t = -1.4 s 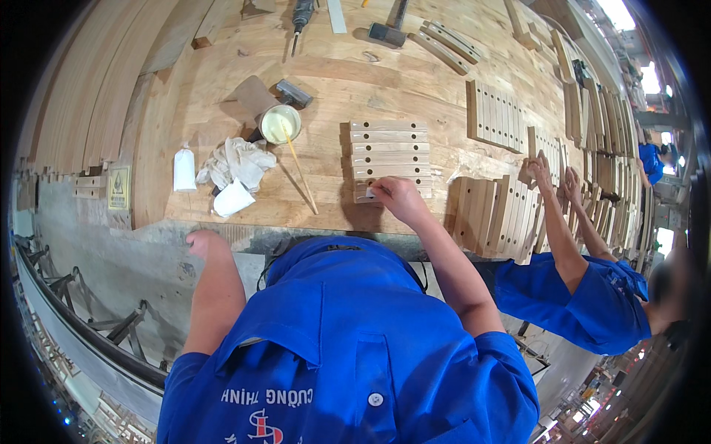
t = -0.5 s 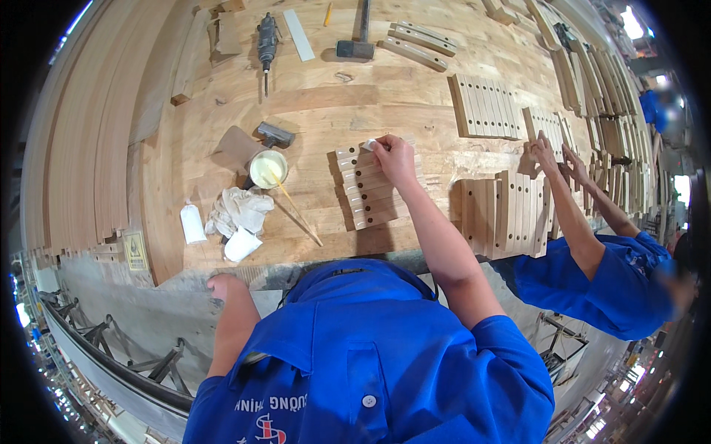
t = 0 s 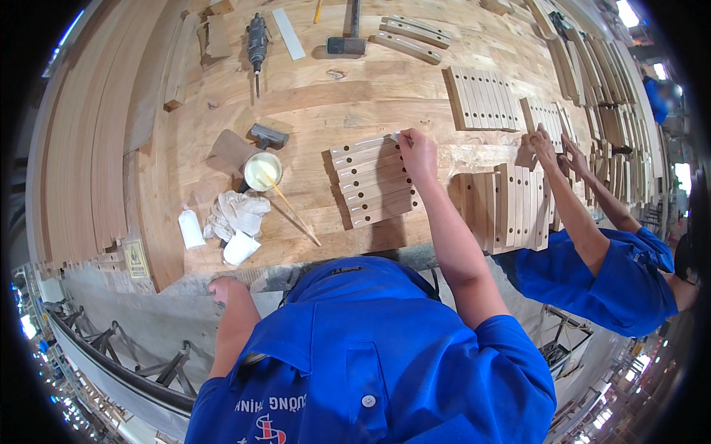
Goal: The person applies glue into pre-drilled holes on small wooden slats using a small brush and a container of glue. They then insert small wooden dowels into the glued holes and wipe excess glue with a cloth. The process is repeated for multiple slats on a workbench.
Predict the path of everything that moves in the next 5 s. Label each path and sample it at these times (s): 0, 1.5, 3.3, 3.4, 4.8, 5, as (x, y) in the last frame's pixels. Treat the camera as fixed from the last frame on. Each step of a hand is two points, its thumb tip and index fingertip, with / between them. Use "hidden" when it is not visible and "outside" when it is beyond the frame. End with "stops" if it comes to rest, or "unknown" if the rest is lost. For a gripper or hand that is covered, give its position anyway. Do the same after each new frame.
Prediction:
small white glue bottle: (397, 139) (370, 167) (400, 176) (397, 177) (387, 202) (405, 197)
right hand: (400, 134)/(402, 133) (374, 165)/(377, 164) (402, 177)/(404, 177) (400, 179)/(402, 178) (391, 201)/(393, 199) (409, 197)/(411, 195)

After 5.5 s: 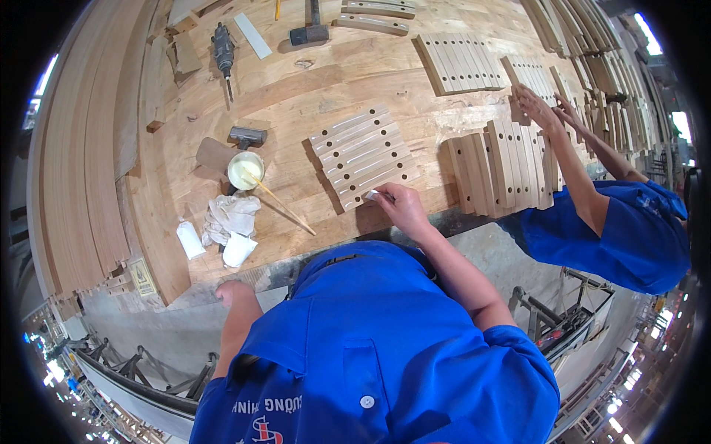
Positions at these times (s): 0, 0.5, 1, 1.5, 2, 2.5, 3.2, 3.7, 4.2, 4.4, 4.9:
small white glue bottle: (372, 195) (401, 183) (402, 129) (385, 109) (389, 114) (396, 118) (402, 135) (408, 140) (411, 147) (412, 157) (416, 161)
right hand: (375, 196)/(377, 193) (405, 183)/(407, 182) (411, 127)/(403, 129) (388, 107)/(388, 110) (392, 111)/(395, 112) (399, 115)/(402, 115) (405, 134)/(408, 136) (410, 137)/(413, 137) (413, 146)/(416, 145) (415, 157)/(417, 156) (420, 161)/(423, 160)

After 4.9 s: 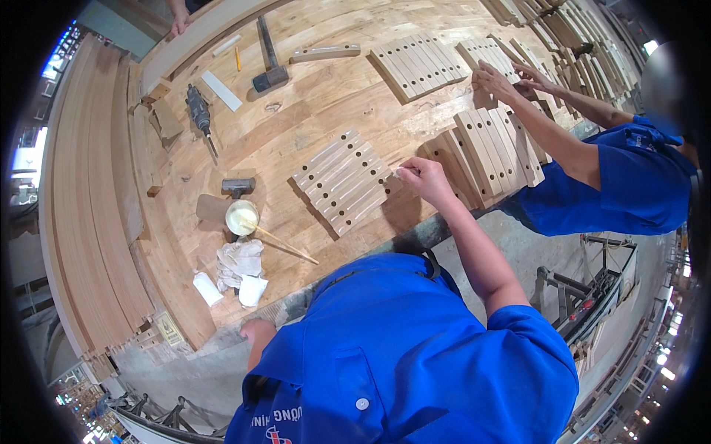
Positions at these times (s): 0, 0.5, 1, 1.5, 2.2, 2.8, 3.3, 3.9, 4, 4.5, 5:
small white glue bottle: (398, 173) (403, 181) (427, 178) (428, 190) (387, 194) (405, 199) (403, 198) (405, 209) (403, 212) (399, 204) (400, 194)
batch of drilled wooden slats: (345, 182) (345, 182) (345, 182) (345, 182) (345, 182) (345, 182) (351, 142) (338, 68) (328, 57) (326, 37) (326, 37)
left hand: (245, 327)/(255, 326) (244, 324)/(254, 324) (252, 303)/(253, 311) (314, 271)/(311, 277) (328, 130)/(318, 143) (342, 194)/(349, 200) (347, 176)/(367, 176) (331, 88)/(325, 104) (323, 77)/(319, 90) (349, 140)/(355, 144) (342, 217)/(341, 223)
right hand: (401, 172)/(404, 170) (405, 179)/(408, 177) (428, 178)/(421, 178) (417, 201)/(418, 199) (373, 209)/(373, 209) (395, 204)/(401, 202) (393, 201)/(400, 198) (394, 205)/(403, 205) (392, 209)/(402, 208) (391, 202)/(396, 200) (388, 195)/(398, 194)

